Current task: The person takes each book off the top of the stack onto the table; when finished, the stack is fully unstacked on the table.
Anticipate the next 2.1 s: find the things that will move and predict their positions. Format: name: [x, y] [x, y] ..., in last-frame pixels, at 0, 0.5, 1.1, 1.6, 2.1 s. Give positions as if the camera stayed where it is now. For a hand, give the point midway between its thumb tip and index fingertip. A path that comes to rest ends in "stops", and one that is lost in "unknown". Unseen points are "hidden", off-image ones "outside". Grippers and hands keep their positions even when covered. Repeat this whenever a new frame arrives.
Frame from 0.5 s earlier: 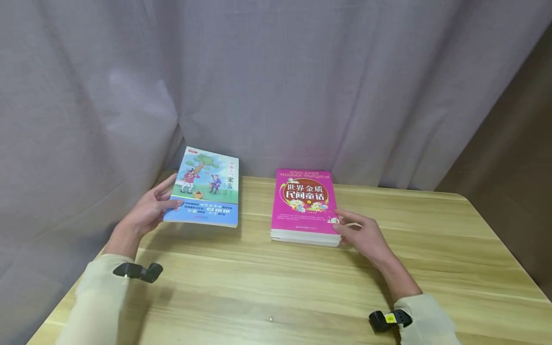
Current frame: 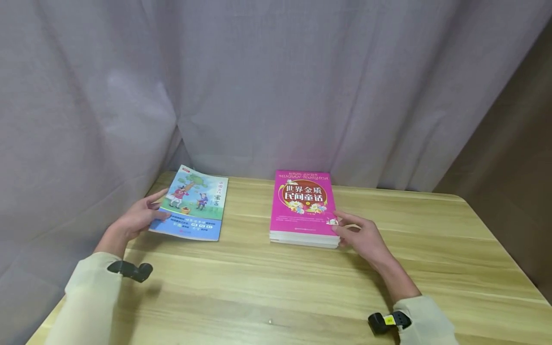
light green and blue fable book: [193, 202] [186, 203] [181, 203] [180, 204] [190, 205]
left hand: [179, 201] [171, 204] [163, 204] [163, 206] [201, 195]

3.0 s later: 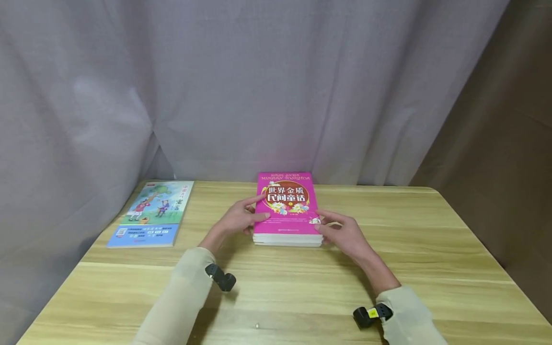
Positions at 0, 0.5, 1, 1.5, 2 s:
magenta fairy tale book: [286, 203] [285, 204] [276, 205] [270, 209] [270, 210]
left hand: [277, 204] [274, 205] [264, 206] [255, 206] [254, 208]

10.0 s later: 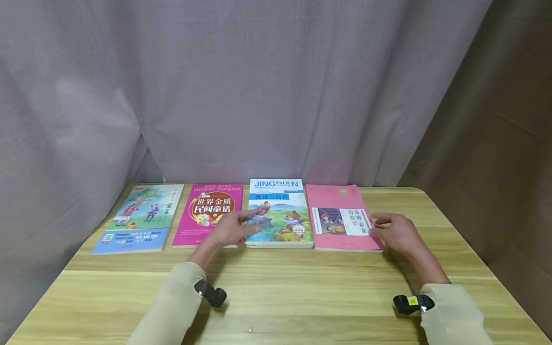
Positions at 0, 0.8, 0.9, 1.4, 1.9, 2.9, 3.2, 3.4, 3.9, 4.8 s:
blue and white JINGDIAN poetry book: [279, 212] [279, 212] [279, 212] [279, 212] [281, 213] [295, 219] [295, 219] [296, 219] [303, 215] [379, 200]
right hand: [377, 222] [317, 219] [314, 220] [310, 222] [314, 222] [332, 225] [333, 222] [328, 223] [336, 218] [415, 205]

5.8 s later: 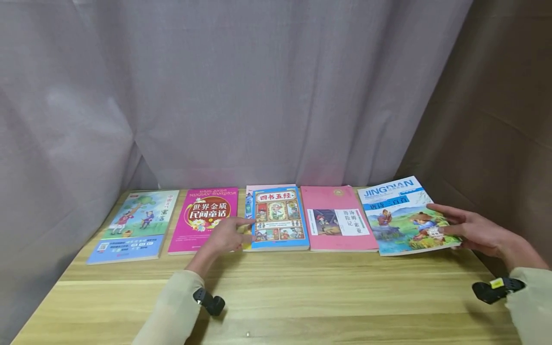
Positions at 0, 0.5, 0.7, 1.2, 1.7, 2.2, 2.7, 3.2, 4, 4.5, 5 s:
bright blue illustrated classics book: [279, 218] [279, 218] [279, 218] [279, 218] [278, 218] [277, 218] [272, 219] [271, 220] [267, 223] [260, 223] [214, 221]
left hand: [266, 227] [266, 227] [266, 228] [267, 227] [273, 222] [274, 222] [269, 223] [267, 224] [261, 221] [256, 219] [210, 218]
right hand: [437, 213] [435, 217] [436, 221] [435, 215] [389, 210] [350, 214] [318, 226] [310, 230] stops

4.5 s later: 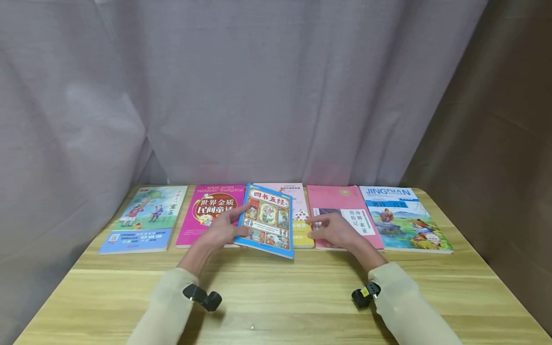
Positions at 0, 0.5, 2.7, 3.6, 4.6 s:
bright blue illustrated classics book: [267, 219] [222, 215] [106, 297] stops
left hand: [262, 216] [218, 213] [92, 295] [244, 226] [274, 221]

